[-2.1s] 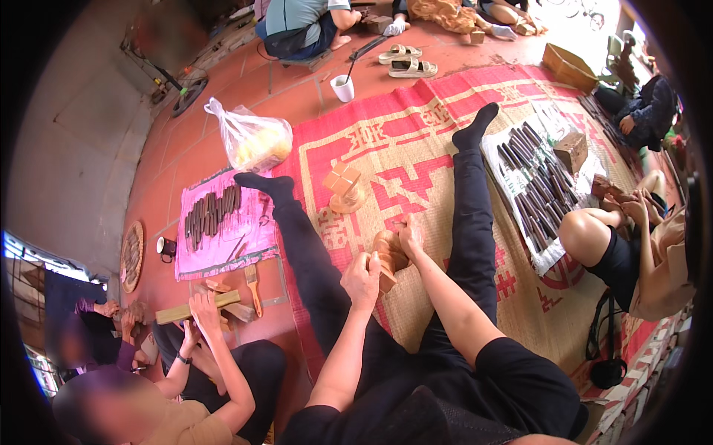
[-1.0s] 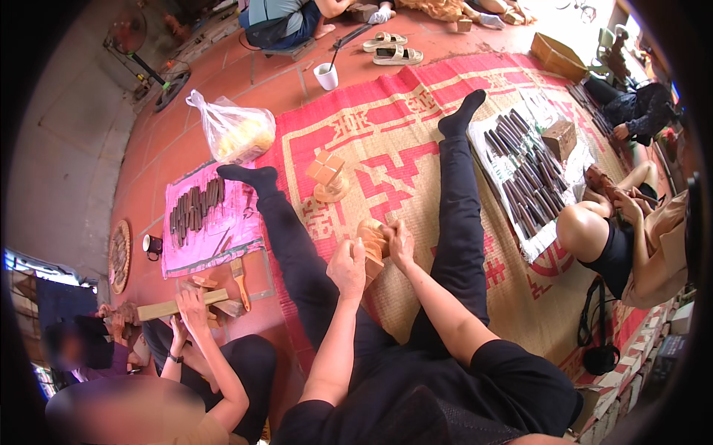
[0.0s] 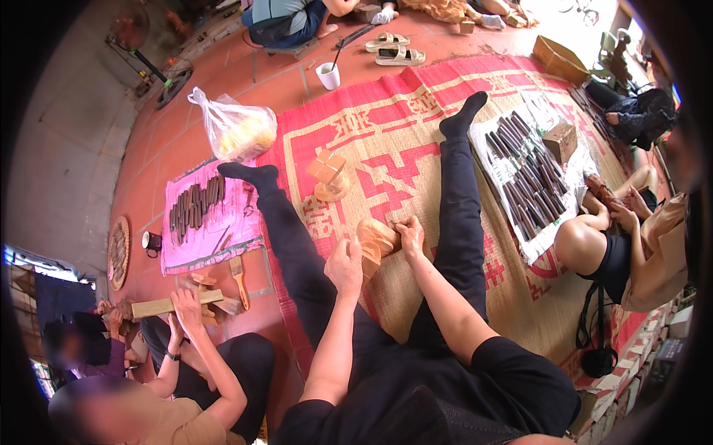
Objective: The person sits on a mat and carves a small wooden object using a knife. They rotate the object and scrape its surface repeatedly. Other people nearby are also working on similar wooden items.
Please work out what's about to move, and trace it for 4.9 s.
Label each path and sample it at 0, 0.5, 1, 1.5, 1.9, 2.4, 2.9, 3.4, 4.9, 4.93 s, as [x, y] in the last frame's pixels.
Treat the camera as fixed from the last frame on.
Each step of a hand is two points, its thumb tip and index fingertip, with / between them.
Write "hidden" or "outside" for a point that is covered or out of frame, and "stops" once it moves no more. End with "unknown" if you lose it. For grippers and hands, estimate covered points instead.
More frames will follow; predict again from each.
light wooden carving with round base: [374, 245] [369, 246] stops
small dark scraping tool: [399, 226] [398, 226] [395, 225] [393, 227] [393, 222] [379, 232] [379, 232] [387, 219] [383, 231] [381, 230]
left hand: [352, 241]/[350, 250] [346, 242]/[344, 251] [340, 244]/[342, 253] [338, 242]/[340, 250] [338, 242]/[339, 249] [336, 242]/[338, 248] [339, 242]/[340, 251] [342, 241]/[342, 249] stops
right hand: [394, 226]/[397, 224] [396, 227]/[400, 228] [395, 226]/[399, 229] [393, 228]/[398, 228] [391, 223]/[394, 226] [379, 233]/[385, 232] [381, 229]/[384, 231] [382, 220]/[385, 221] [380, 231]/[384, 231] [381, 230]/[385, 230]

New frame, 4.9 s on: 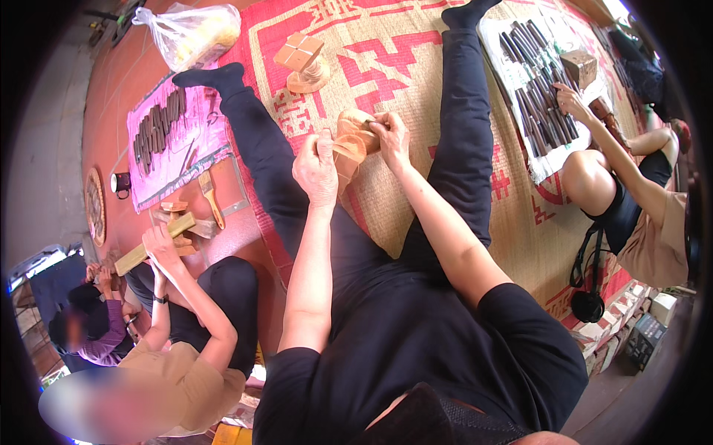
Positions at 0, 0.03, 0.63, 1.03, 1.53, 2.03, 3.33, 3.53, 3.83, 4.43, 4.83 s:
light wooden carving with round base: [352, 142] [351, 143] [360, 138] [375, 134] [367, 127] [368, 135] [349, 150] [350, 150] [353, 143] [365, 138] [358, 147]
small dark scraping tool: [373, 123] [371, 122] [389, 131] hidden hidden hidden hidden hidden hidden [383, 119] [367, 119]
left hand: [325, 132]/[323, 147] [326, 131]/[324, 147] [377, 172]/[370, 130] [380, 148]/[366, 122] [370, 136]/[343, 123] [371, 153]/[340, 141] [346, 165]/[339, 162] [347, 165]/[339, 164] [349, 159]/[341, 160] [366, 130]/[353, 136] [366, 155]/[355, 163]
right hand: [370, 123]/[375, 123] [370, 122]/[376, 122] [389, 125]/[389, 124] [399, 120]/[395, 113] [396, 110]/[397, 108] [381, 104]/[380, 104] [367, 112]/[375, 110] [368, 113]/[376, 109] [368, 110]/[373, 108] [379, 115]/[385, 118] [364, 116]/[371, 119]

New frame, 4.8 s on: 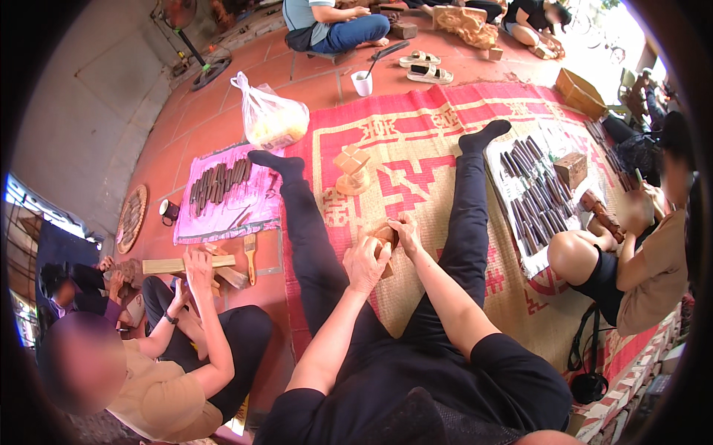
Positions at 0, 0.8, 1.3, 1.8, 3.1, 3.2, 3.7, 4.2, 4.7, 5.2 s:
light wooden carving with round base: [382, 243] [386, 239] [395, 233] [384, 237] stops
small dark scraping tool: [392, 224] hidden hidden [397, 226] [398, 227] [398, 228] [403, 229] [404, 226] [415, 230] [411, 227]
left hand: [388, 245]/[378, 251] [393, 240]/[381, 245] [396, 233]/[387, 233] [387, 235]/[377, 241] [383, 242]/[373, 249] [386, 242]/[377, 248] [393, 236]/[382, 241] [391, 236]/[381, 240] [384, 243]/[375, 247] [384, 234]/[375, 241]
right hand: [391, 221]/[395, 224] [397, 218]/[403, 219] [409, 211]/[410, 218] [391, 222]/[397, 224] [397, 217]/[402, 219] [395, 221]/[399, 222] [400, 220]/[406, 224] [402, 219]/[407, 223] [414, 218]/[418, 222] [410, 212]/[414, 216]

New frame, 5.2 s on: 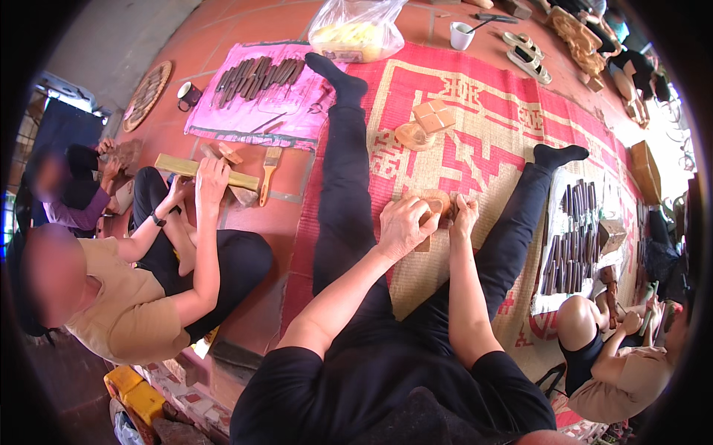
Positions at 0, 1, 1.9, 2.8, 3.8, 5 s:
light wooden carving with round base: [427, 211] [425, 205] [411, 200] [417, 200] [424, 207] [430, 203]
small dark scraping tool: [455, 208] [447, 204] [436, 194] [434, 190] [449, 201] [449, 200]
left hand: [437, 215]/[423, 217] [432, 201]/[421, 203] [395, 183]/[393, 187] [411, 192]/[402, 196] [427, 206]/[416, 209] [436, 208]/[430, 207]
right hand: [460, 193]/[462, 199] [451, 192]/[453, 200] [436, 188]/[439, 195] [438, 185]/[440, 190] [453, 189]/[453, 195] [449, 197]/[450, 199]

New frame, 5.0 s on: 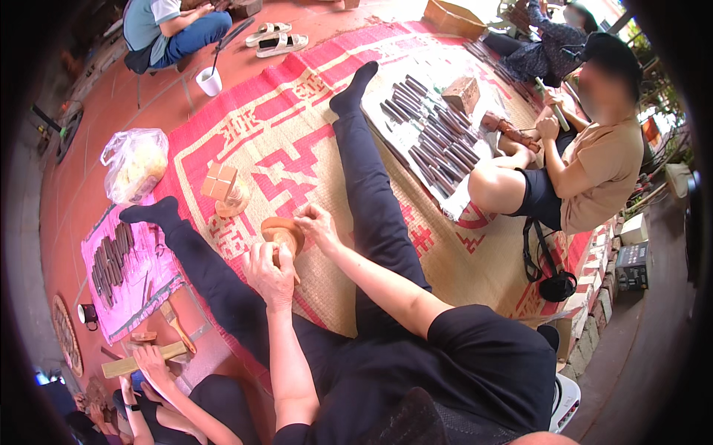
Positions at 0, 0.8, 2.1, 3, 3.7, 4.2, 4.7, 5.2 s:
small dark scraping tool: [299, 220] [291, 218] [276, 221] [282, 215] [276, 217] [280, 218] [282, 219] hidden
left hand: [282, 246]/[277, 250] [270, 253]/[267, 255] [294, 257]/[287, 261] [311, 254]/[305, 259] [318, 262]/[309, 265] [320, 262]/[311, 266] [300, 255]/[292, 257] [285, 255]/[279, 260]
right hand: [296, 218]/[299, 219] [285, 213]/[290, 212] [276, 219]/[279, 217] [279, 216]/[282, 213] [274, 216]/[274, 215] [278, 220]/[281, 217] [279, 218]/[282, 217] [284, 217]/[288, 217]

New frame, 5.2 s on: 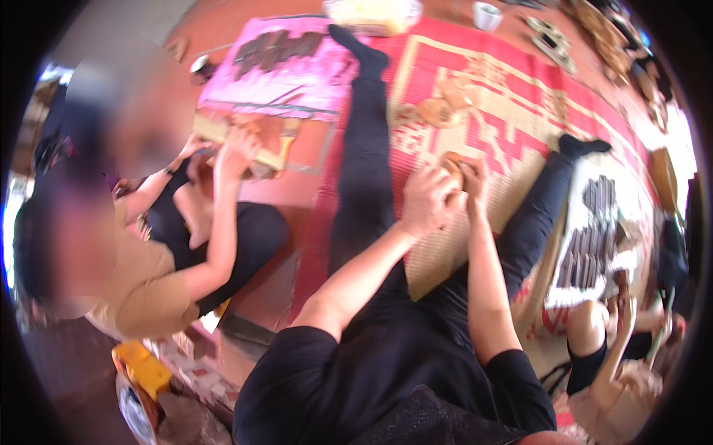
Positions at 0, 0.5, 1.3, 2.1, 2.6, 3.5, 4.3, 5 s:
left hand: [459, 192]/[453, 190] [466, 186]/[458, 181] [463, 176]/[453, 174] [462, 177]/[456, 175] [448, 172]/[443, 170] [434, 171]/[430, 169] [451, 190]/[446, 188] [456, 188]/[451, 185]
right hand: [464, 164]/[465, 167] [476, 159]/[476, 164] [475, 163]/[477, 166] [467, 168]/[470, 167] [457, 163]/[461, 167] [452, 156]/[455, 158] [455, 155]/[460, 158] [459, 150]/[464, 155]

